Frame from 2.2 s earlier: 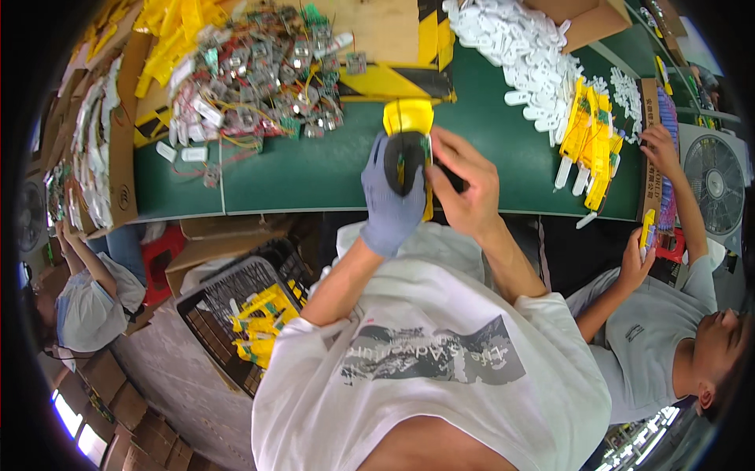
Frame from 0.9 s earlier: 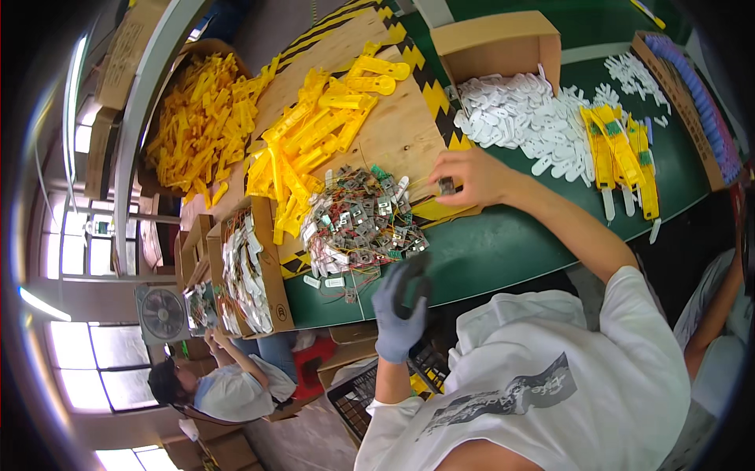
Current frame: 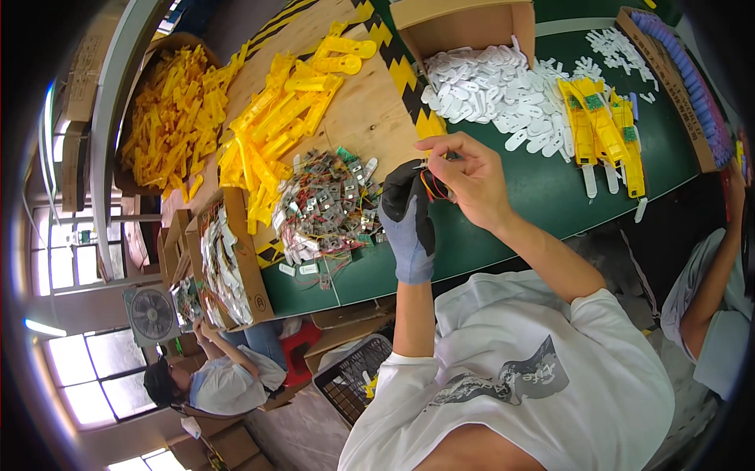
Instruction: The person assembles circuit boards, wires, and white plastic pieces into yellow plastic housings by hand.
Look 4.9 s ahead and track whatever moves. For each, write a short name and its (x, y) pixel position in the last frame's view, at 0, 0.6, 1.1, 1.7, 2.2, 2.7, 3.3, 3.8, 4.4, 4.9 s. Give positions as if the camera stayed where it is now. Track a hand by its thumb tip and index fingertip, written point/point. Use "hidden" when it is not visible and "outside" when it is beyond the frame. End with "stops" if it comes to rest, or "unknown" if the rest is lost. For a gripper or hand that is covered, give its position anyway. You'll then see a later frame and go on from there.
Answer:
green circuit board with wires: (432, 168) (438, 194) (452, 192) (451, 194) (479, 189) (490, 262) (461, 228) (468, 208) (461, 201) (456, 201)
yellow plastic housing: hidden hidden hidden hidden hidden (274, 76) (460, 195) (468, 217) (462, 216) (462, 215)
left hand: (417, 180)/(418, 167) (420, 190)/(421, 184) (404, 206)/(392, 176) (438, 207)/(432, 201) (340, 71)/(328, 73) (304, 97)/(284, 86) (480, 234)/(449, 207) (459, 219)/(446, 191) (443, 212)/(444, 185) (452, 209)/(442, 190)
right hand: (434, 162)/(434, 159) (451, 212)/(455, 197) (466, 190)/(470, 183) (461, 194)/(460, 189) (492, 195)/(492, 188) (501, 273)/(499, 264) (474, 230)/(475, 220) (479, 213)/(479, 205) (473, 201)/(473, 195) (466, 194)/(468, 196)

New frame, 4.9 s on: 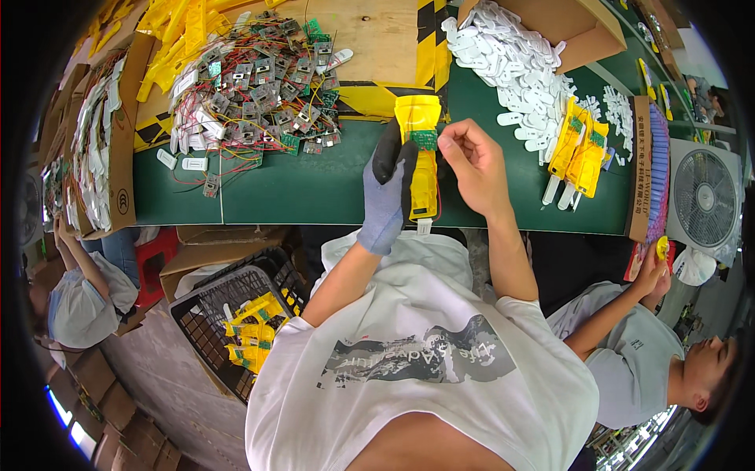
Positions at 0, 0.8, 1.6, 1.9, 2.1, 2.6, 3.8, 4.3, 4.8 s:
green circuit board with wires: (423, 140) (422, 145) (429, 149) (430, 148) (432, 149) (437, 150) (435, 155) hidden hidden
yellow plastic housing: (421, 158) (423, 162) (426, 170) (429, 171) (431, 171) (434, 169) (431, 173) (325, 202) (262, 362)
small white plastic piece: hidden hidden (506, 116) (479, 141) (454, 163) (450, 151) (442, 157) hidden hidden
left hand: (415, 147)/(407, 120) (415, 147)/(407, 117) (422, 146)/(425, 136) (421, 148)/(427, 138) (423, 148)/(426, 134) (429, 155)/(430, 140) (427, 162)/(426, 148) (305, 219)/(284, 195) (234, 354)/(214, 362)
right hand: (441, 139)/(441, 141) (440, 145)/(442, 153) (508, 128)/(511, 117) (484, 139)/(478, 145) (448, 162)/(449, 166) (441, 168)/(445, 146) (442, 169)/(443, 144) (555, 147)/(527, 184) (489, 99)/(484, 133)

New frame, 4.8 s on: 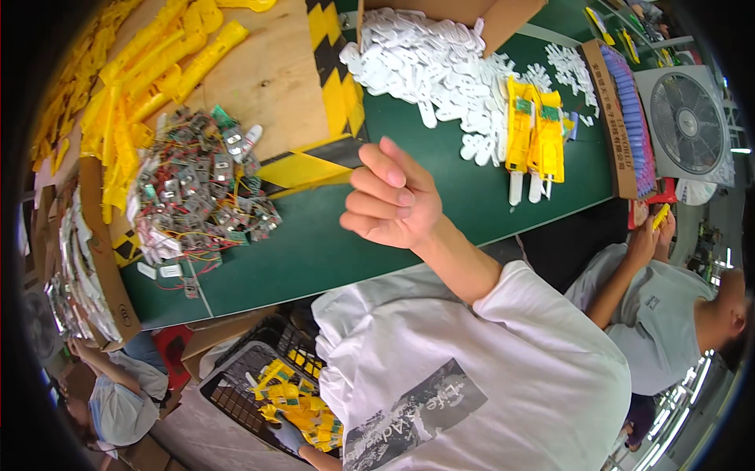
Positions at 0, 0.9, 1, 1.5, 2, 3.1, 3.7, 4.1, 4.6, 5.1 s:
yellow plastic housing: hidden (198, 23) (138, 36) (339, 300) (353, 216) (322, 251) (342, 220) (345, 222) (349, 217) (343, 226)
green circuit board with wires: hidden hidden hidden (241, 193) (345, 184) (370, 204) (336, 207) (348, 203) (344, 200) (337, 202)
left hand: (267, 414)/(251, 425) (207, 53)/(185, 39) (161, 56)/(142, 49) (339, 319)/(352, 255) (339, 206)/(356, 185) (323, 241)/(315, 218) (302, 209)/(334, 191) (315, 204)/(345, 192) (319, 205)/(350, 194) (327, 211)/(337, 202)
right hand: (403, 137)/(405, 183) (354, 210)/(344, 194) (290, 158)/(282, 137) (270, 94)/(291, 93) (449, 190)/(464, 204) (377, 201)/(375, 188) (340, 203)/(341, 193) (350, 199)/(350, 192) (351, 198)/(353, 189) (354, 198)/(360, 196)

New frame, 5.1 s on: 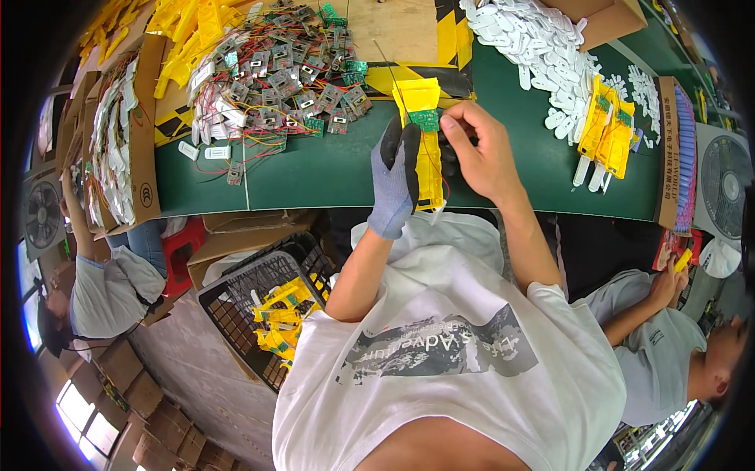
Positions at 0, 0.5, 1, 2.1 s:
left hand: (413, 125)/(423, 122) (419, 133)/(421, 109) (423, 130)/(429, 113) (415, 128)/(398, 96)
right hand: (445, 120)/(448, 123) (446, 125)/(448, 121) (447, 129)/(452, 136) (503, 85)/(509, 93)

